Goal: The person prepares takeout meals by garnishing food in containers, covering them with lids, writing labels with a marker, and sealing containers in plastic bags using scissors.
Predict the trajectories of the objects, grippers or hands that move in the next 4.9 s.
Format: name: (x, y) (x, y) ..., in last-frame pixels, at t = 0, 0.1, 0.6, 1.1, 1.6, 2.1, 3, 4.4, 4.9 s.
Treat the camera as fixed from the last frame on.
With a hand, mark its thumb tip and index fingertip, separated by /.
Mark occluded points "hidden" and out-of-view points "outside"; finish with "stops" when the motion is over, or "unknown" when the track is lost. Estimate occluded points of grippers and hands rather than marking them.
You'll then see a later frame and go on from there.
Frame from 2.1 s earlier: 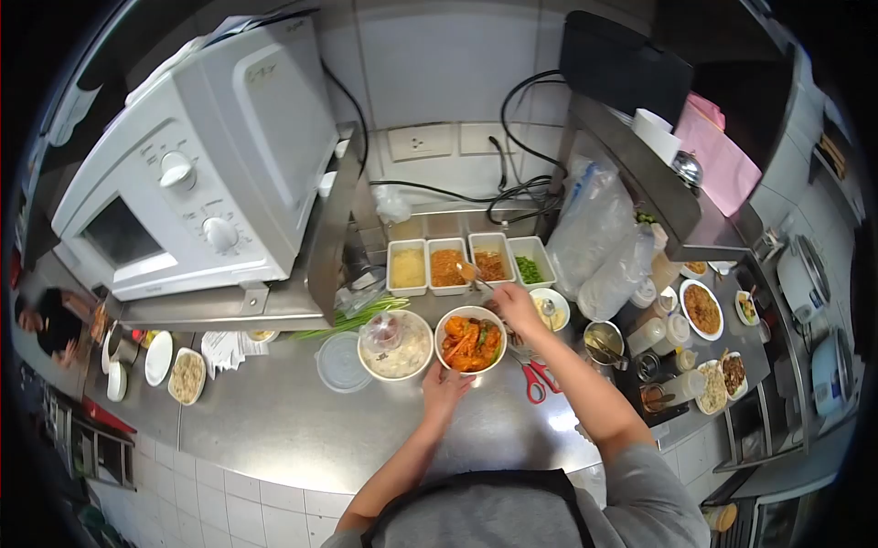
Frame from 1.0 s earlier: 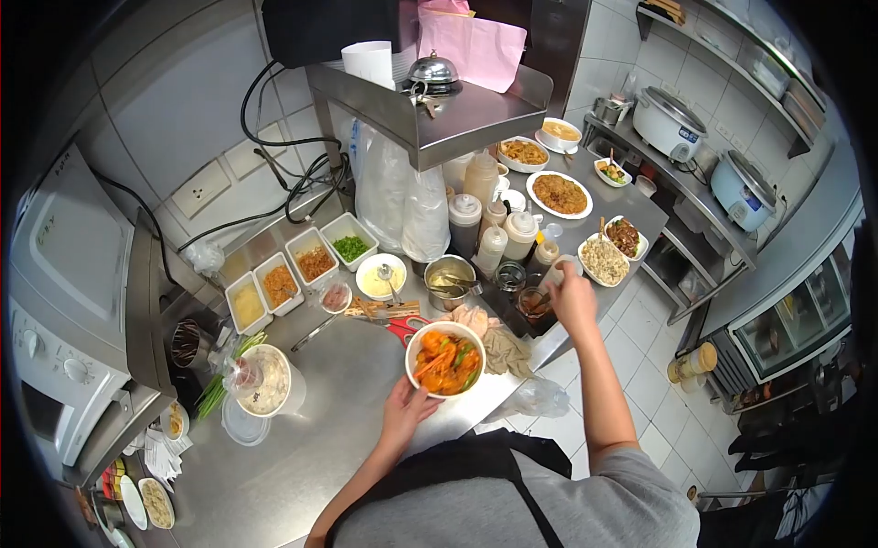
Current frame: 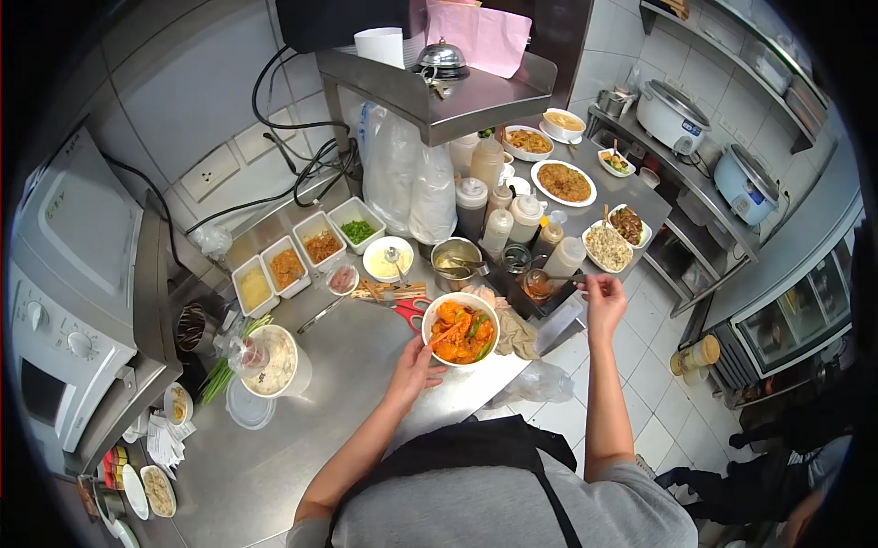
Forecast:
white paper bowl of shrimp curry: (460, 330) (460, 331) (459, 331) (438, 347) (379, 400) (388, 410) (368, 407) (331, 347) (340, 354)
small metal sauce spoon: (564, 279) (561, 278) (482, 314) (546, 288) stops
olive-beige wiping cloth: (516, 333) (516, 333) (516, 333) (516, 333) (497, 338) (427, 392) (428, 385) (394, 410) (402, 357)
left hand: (428, 345)/(424, 336) (429, 341)/(424, 330) (428, 341)/(427, 326) (406, 356)/(407, 342) (349, 405)/(350, 397) (357, 391)/(356, 387) (343, 395)/(343, 394) (398, 418)/(396, 410) (336, 377)/(323, 357)
right hand: (590, 276)/(592, 280) (589, 277)/(590, 281) (521, 310)/(527, 309) (560, 283)/(561, 279) (485, 327)/(486, 324) (366, 379)/(362, 376) (396, 376)/(398, 369) (391, 400)/(388, 394) (364, 304)/(360, 299)

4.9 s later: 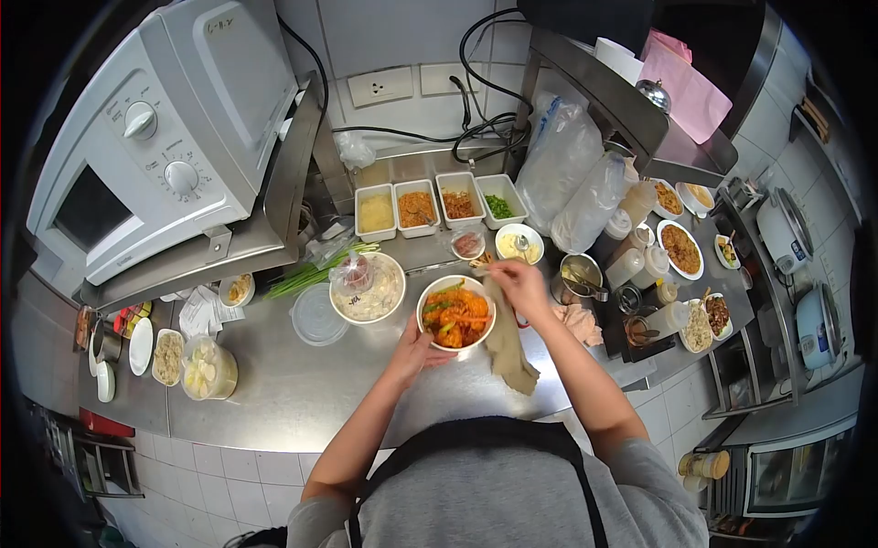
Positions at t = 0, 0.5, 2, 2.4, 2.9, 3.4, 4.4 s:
white paper bowl of shrimp curry: (456, 314) (460, 328) (444, 296) stops
olive-beige wiping cloth: (509, 342) (517, 354) (495, 355) (472, 365) (487, 362) stops
round clear plastic lid: (320, 315) (320, 315) (320, 315) (319, 316) (414, 363) (460, 296) (470, 313)
left hand: (433, 333)/(425, 309) (433, 347)/(429, 322) (474, 395)/(481, 380) (295, 330)/(290, 329) (368, 352)/(369, 346) (413, 307)/(425, 302) (450, 278)/(443, 281)
right hand: (494, 278)/(490, 271) (469, 296)/(465, 290) (509, 365)/(499, 347) (491, 372)/(474, 352) (434, 348)/(434, 322) (480, 266)/(480, 268) (496, 295)/(497, 268)

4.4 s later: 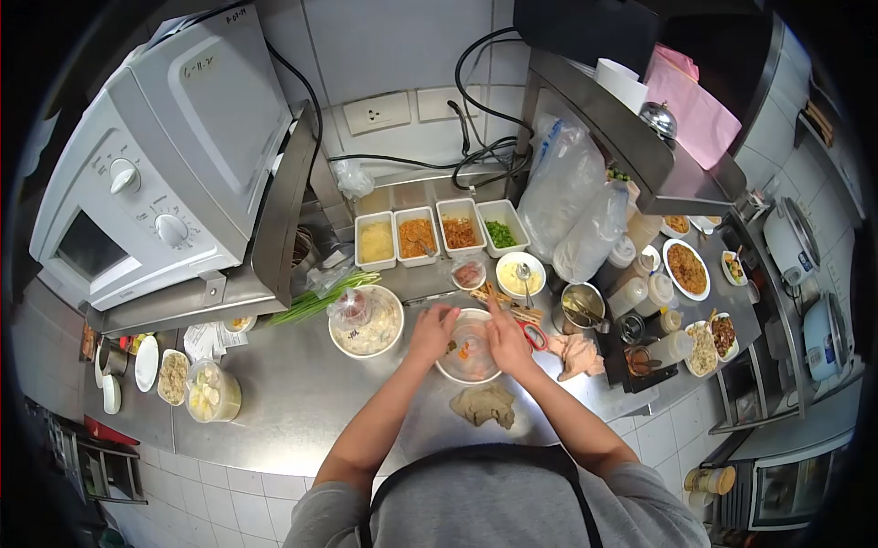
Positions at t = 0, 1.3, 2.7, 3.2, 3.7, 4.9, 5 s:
white paper bowl of shrimp curry: (469, 347) (446, 403) (444, 365) stops
olive-beige wiping cloth: (483, 404) (531, 362) (551, 384) stops
round clear plastic lid: (469, 345) (416, 398) (446, 364) stops
left hand: (449, 312)/(443, 313) (430, 351)/(458, 355) (547, 399)/(549, 379) (529, 452)/(525, 422) (658, 442)/(659, 429) (589, 410)/(584, 409) (497, 417)/(489, 420)
right hand: (494, 330)/(496, 302) (544, 380)/(530, 355) (665, 328)/(667, 329) (670, 355)/(673, 353) (692, 374)/(691, 377) (630, 436)/(625, 444) (590, 406)/(588, 419)

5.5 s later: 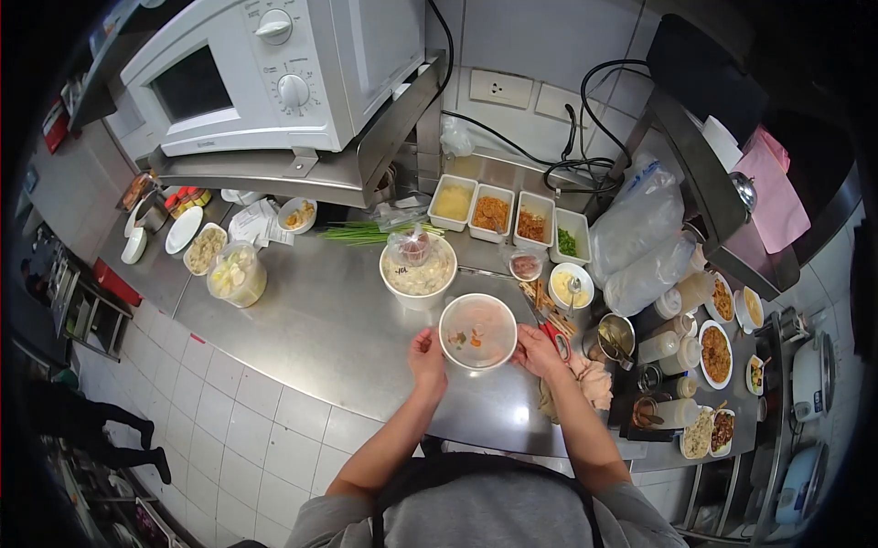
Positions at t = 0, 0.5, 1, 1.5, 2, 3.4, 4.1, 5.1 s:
white paper bowl of shrimp curry: (477, 333) (471, 345) (444, 365) (431, 349) (431, 349) (435, 342) stops
round clear plastic lid: (477, 330) (471, 344) (439, 363) (431, 347) (431, 347) (434, 341) stops
black marker pen: hidden hidden hidden hidden (610, 393) (455, 335) (463, 329) (471, 326)
left hand: (434, 331)/(432, 332) (444, 348)/(456, 342) (422, 355)/(433, 351) (410, 364)/(388, 349) (564, 421)/(562, 405) (408, 354)/(396, 358) stops
right hand: (517, 326)/(509, 332) (513, 345)/(493, 331) (603, 398)/(600, 375) (692, 360)/(693, 355) (603, 383)/(584, 405) (431, 331)/(439, 344) (436, 329)/(444, 339) (448, 324)/(456, 335)

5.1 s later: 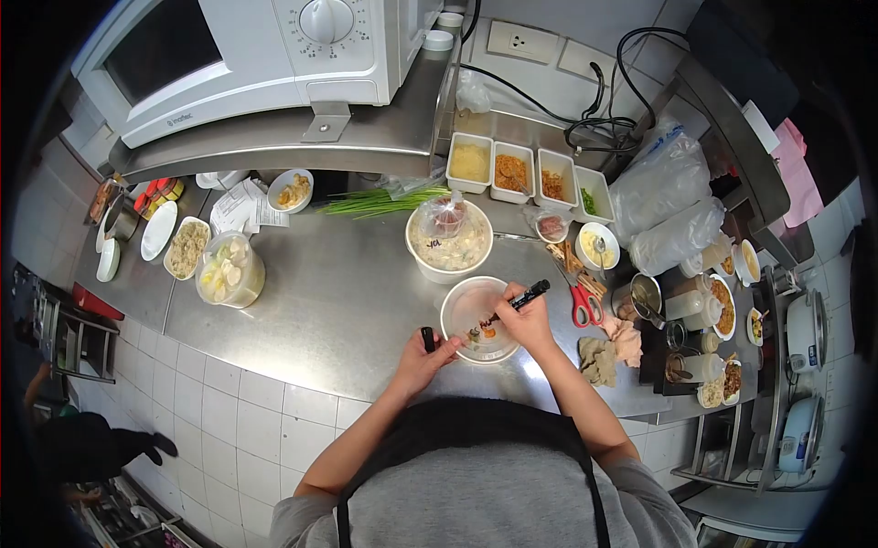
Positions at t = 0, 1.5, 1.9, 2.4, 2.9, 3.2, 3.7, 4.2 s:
white paper bowl of shrimp curry: (481, 319) (449, 215) (455, 219) stops
round clear plastic lid: (481, 319) (448, 207) (455, 209) stops
black marker pen: (520, 300) (486, 209) (556, 259) (585, 333) (764, 347) hidden hidden hidden
black marker cap: (428, 338) (395, 215) (441, 290) (557, 348) hidden hidden hidden hidden
small clear bag with sauce cup: (444, 218) (458, 191) stops
left hand: (457, 340)/(439, 342) (420, 219)/(411, 218) (468, 307)/(449, 291) (572, 343)/(576, 337) (659, 386)/(657, 350) (619, 396)/(612, 372) (262, 324)/(256, 318) (194, 269)/(197, 268)
right hand: (495, 300)/(504, 311) (451, 210)/(481, 170) (552, 234)/(495, 249) (572, 335)/(553, 324) (755, 334)/(746, 333) (700, 320)/(708, 317) (751, 345)/(750, 334) (305, 317)/(301, 302)

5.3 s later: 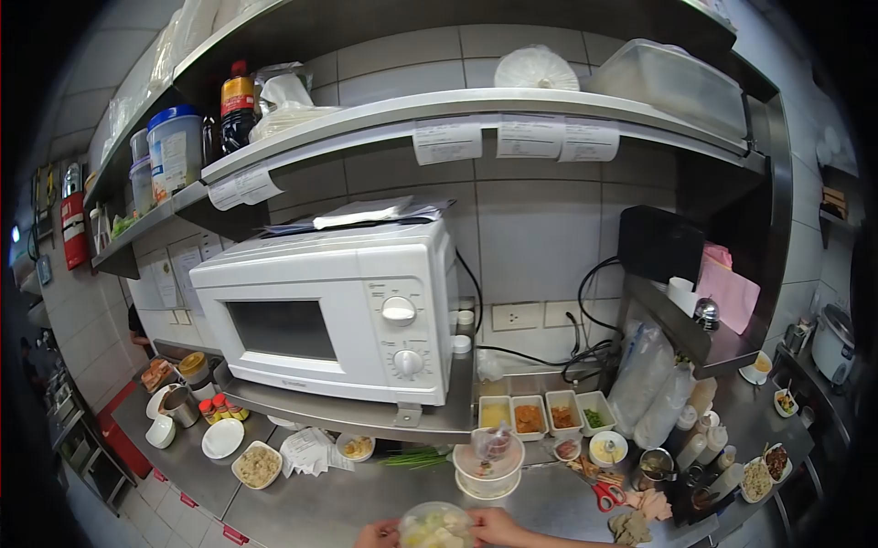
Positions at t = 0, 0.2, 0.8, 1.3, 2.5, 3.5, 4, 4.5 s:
clear plastic tub of soup: (438, 529) (494, 526) (528, 507) stops
round clear plastic lid: hidden hidden hidden hidden (347, 60) (239, 79) (472, 439) (540, 519)
left hand: (400, 533)/(400, 523) (454, 533)/(454, 521) (460, 431)/(488, 401) (383, 97)/(379, 99) (348, 53)/(351, 60) (251, 84)/(250, 83) (417, 474)/(436, 450) (515, 511)/(519, 502)
right hand: (467, 527)/(464, 521) (524, 524)/(521, 517) (561, 339)/(545, 329) (423, 107)/(418, 104) (365, 81)/(373, 70) (377, 89)/(386, 84) (498, 382)/(485, 348) (574, 501)/(573, 498)

